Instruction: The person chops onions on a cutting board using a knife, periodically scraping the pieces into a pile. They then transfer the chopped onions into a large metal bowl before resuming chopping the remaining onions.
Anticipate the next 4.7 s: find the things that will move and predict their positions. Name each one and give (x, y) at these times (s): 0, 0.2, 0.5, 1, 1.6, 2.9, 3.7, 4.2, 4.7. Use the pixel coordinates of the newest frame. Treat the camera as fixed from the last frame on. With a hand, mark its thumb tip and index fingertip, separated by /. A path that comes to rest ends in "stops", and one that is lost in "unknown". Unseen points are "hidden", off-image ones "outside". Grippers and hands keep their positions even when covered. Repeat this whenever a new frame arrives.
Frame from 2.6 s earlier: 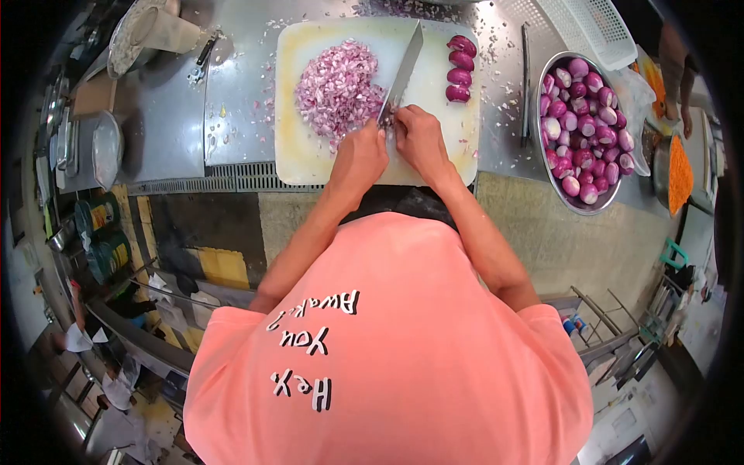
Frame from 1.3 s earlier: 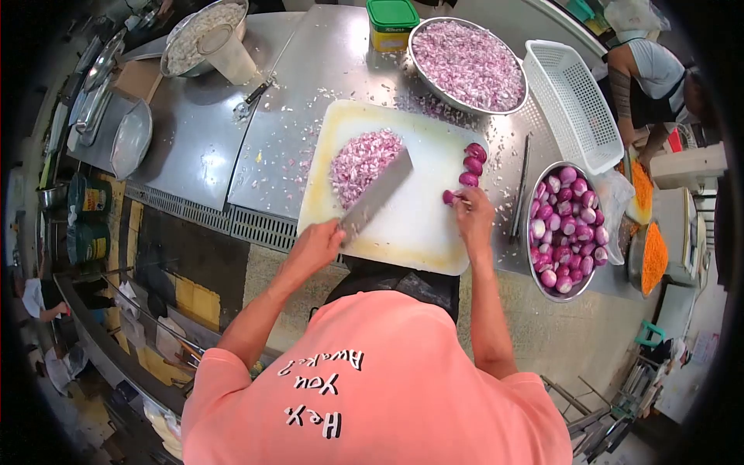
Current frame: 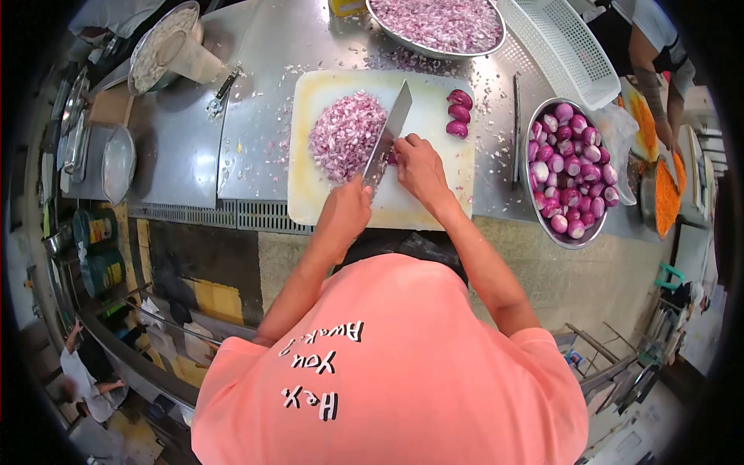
large kitchen knife: (388, 134) (391, 132) (392, 133) (397, 133) (401, 133) (410, 135) (405, 132) (414, 133) (414, 138)
left hand: (370, 183)/(363, 184) (371, 179)/(365, 180) (374, 182)/(366, 184) (376, 179)/(368, 183) (378, 177)/(371, 179) (383, 181)/(377, 183) (379, 184)/(372, 184) (389, 184)/(381, 184) (388, 185)/(381, 187)
right hand: (403, 154)/(398, 147) (404, 153)/(401, 148) (404, 153)/(401, 148) (405, 153)/(402, 148) (409, 156)/(407, 151) (410, 159)/(409, 157) (406, 163)/(405, 159) (412, 165)/(409, 162) (424, 167)/(423, 160)

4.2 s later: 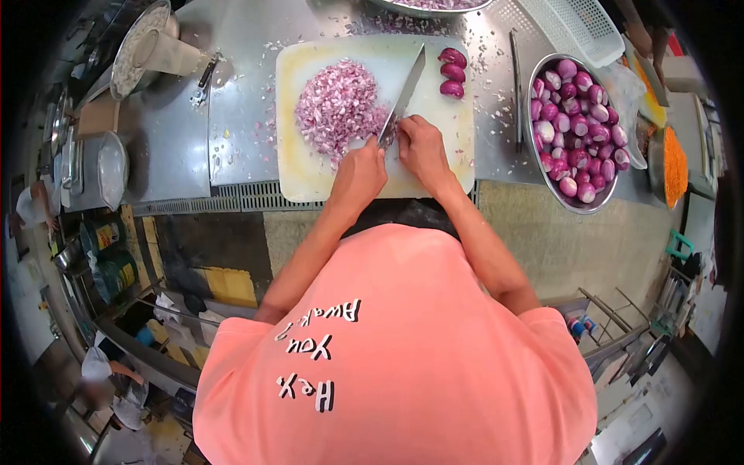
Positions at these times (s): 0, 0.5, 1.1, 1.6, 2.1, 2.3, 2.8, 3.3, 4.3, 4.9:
large kitchen knife: (403, 96) (404, 101) (357, 116) (350, 123) (381, 104) (380, 108) (383, 101) (387, 95) (404, 94) (397, 96)
red onion half: (452, 90) (452, 90) (452, 90) (408, 112) (388, 123) (390, 123) (391, 123) (393, 123) (400, 123) (394, 127)
left hand: (381, 152)/(373, 153) (381, 154)/(374, 156) (341, 168)/(334, 170) (332, 168)/(325, 172) (362, 159)/(357, 162) (365, 157)/(357, 160) (367, 153)/(360, 157) (371, 147)/(362, 153) (385, 146)/(375, 150) (375, 145)/(367, 146)
right hand: (405, 130)/(402, 127) (419, 131)/(417, 125) (470, 92)/(467, 83) (416, 110)/(414, 104) (397, 120)/(392, 115) (398, 118)/(392, 112) (402, 119)/(395, 112) (405, 120)/(398, 114) (407, 124)/(407, 120) (403, 123)/(400, 120)

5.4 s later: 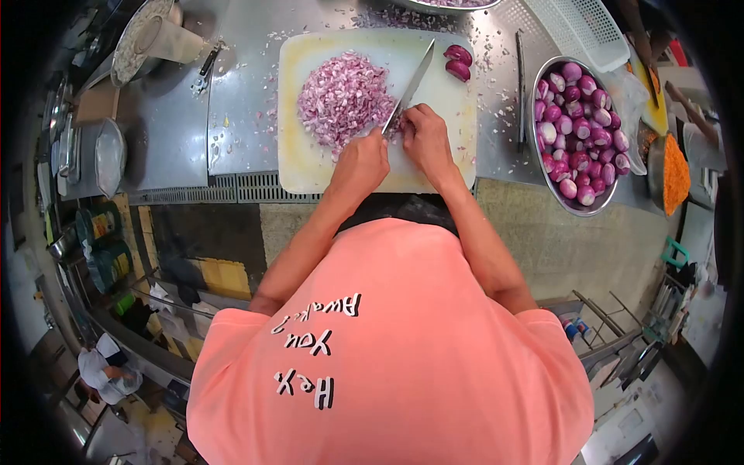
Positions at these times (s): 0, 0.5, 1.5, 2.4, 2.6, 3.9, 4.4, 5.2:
large kitchen knife: (408, 90) (411, 89) (395, 92) (399, 91) (400, 90) (379, 140) (375, 92) (388, 91)
red onion half: (458, 70) (458, 70) (458, 70) (458, 70) (458, 70) (452, 70) (394, 110) (396, 109)
left hand: (383, 141)/(377, 141) (387, 142)/(378, 145) (375, 143)/(368, 145) (375, 146)/(368, 148) (378, 142)/(371, 144) (344, 181)/(340, 180) (360, 145)/(353, 147) (367, 144)/(358, 146)
right hand: (408, 121)/(406, 120) (410, 123)/(409, 119) (401, 122)/(400, 119) (401, 124)/(398, 120) (403, 125)/(401, 122) (462, 74)/(463, 63) (404, 107)/(399, 99) (403, 107)/(398, 99)

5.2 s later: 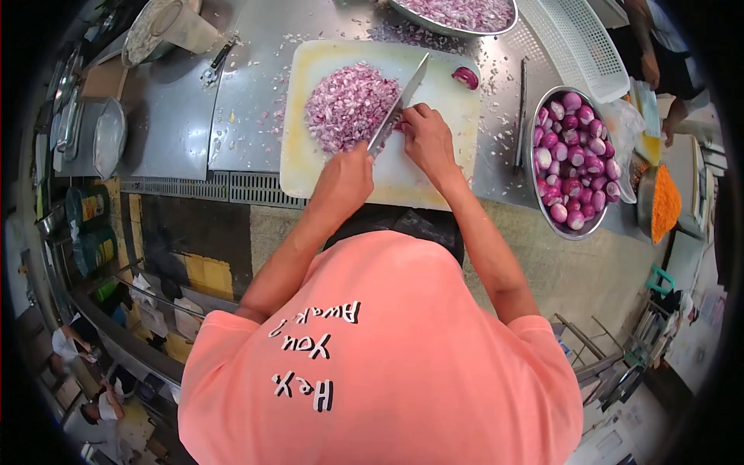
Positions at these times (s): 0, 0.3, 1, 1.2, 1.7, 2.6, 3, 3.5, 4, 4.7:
large kitchen knife: (398, 106) (404, 109) (409, 120) (407, 122) (410, 125) (405, 118) (408, 119) (418, 117) (411, 124) (415, 128)
red onion half: (402, 123) (404, 124) (410, 128) (409, 129) (411, 132) (408, 127) (407, 131) (414, 135) stops
left hand: (372, 155)/(363, 156) (365, 157)/(359, 159) (360, 173)/(360, 169) (360, 169)/(360, 165) (361, 170)/(360, 166) (358, 165)/(355, 165) (370, 165)/(364, 163) (382, 162)/(376, 160) (374, 171)/(367, 172) (377, 173)/(370, 174)
right hand: (409, 123)/(405, 115) (410, 123)/(408, 116) (413, 126)/(414, 122) (414, 127)/(415, 123) (417, 129)/(417, 123) (415, 131)/(416, 125) (416, 129)/(415, 124) (420, 133)/(418, 128) (414, 138)/(412, 133) (418, 138)/(417, 136)

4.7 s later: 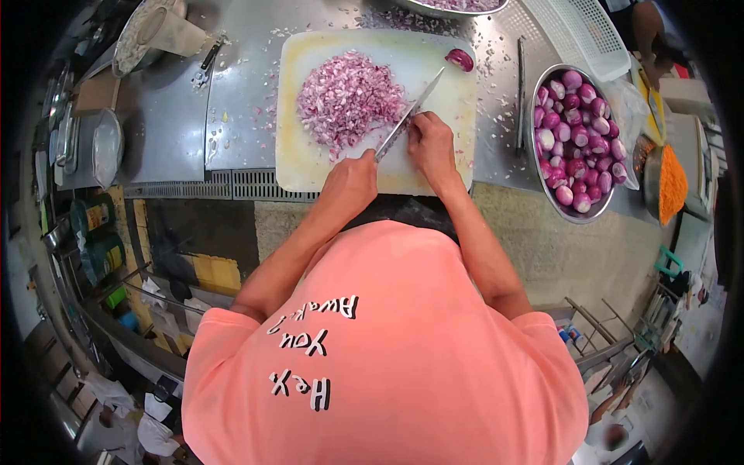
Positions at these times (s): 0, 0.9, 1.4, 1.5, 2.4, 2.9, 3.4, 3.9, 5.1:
large kitchen knife: (409, 114) (412, 136) (390, 143) (360, 118) (389, 97) (394, 97) (394, 96) (401, 89) (410, 115)
red onion half: (460, 59) (460, 59) (455, 63) (443, 74) (395, 114) (398, 114) (400, 114) (403, 118) (412, 121)
pile of chopped red onion: (349, 99) (349, 99) (349, 99) (332, 95) (348, 98) stops
left hand: (373, 163)/(366, 164) (376, 170)/(367, 170) (354, 182)/(345, 183) (338, 164)/(331, 165) (366, 146)/(359, 148) (369, 147)/(363, 152) (371, 148)/(360, 151) (375, 137)/(366, 139) (362, 159)/(358, 156)
right hand: (414, 124)/(412, 121) (481, 93)/(481, 86) (459, 61)/(459, 48) (446, 74)/(443, 61) (408, 112)/(399, 102) (409, 114)/(404, 105) (407, 113)/(404, 104) (411, 117)/(409, 111) (413, 117)/(413, 113)

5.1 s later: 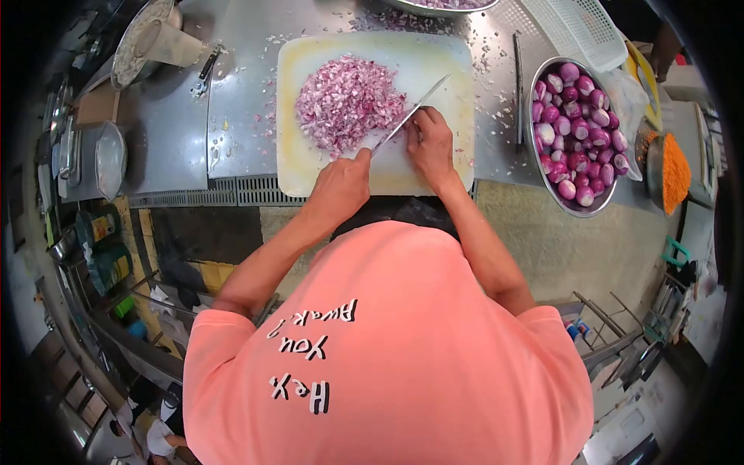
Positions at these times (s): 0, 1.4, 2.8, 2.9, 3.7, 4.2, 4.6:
large kitchen knife: (408, 116) (396, 111) (408, 95) (408, 96) (418, 95) (388, 130) (301, 61)
left hand: (362, 162)/(358, 160) (360, 159)/(354, 159) (382, 144)/(374, 148) (381, 144)/(373, 148) (391, 141)/(385, 144) (355, 166)/(349, 166) (279, 111)/(273, 112)
right hand: (411, 117)/(411, 114) (412, 121)/(411, 115) (411, 127)/(409, 125) (411, 126)/(410, 124) (423, 129)/(422, 127) (470, 123)/(475, 122) (438, 115)/(438, 108)

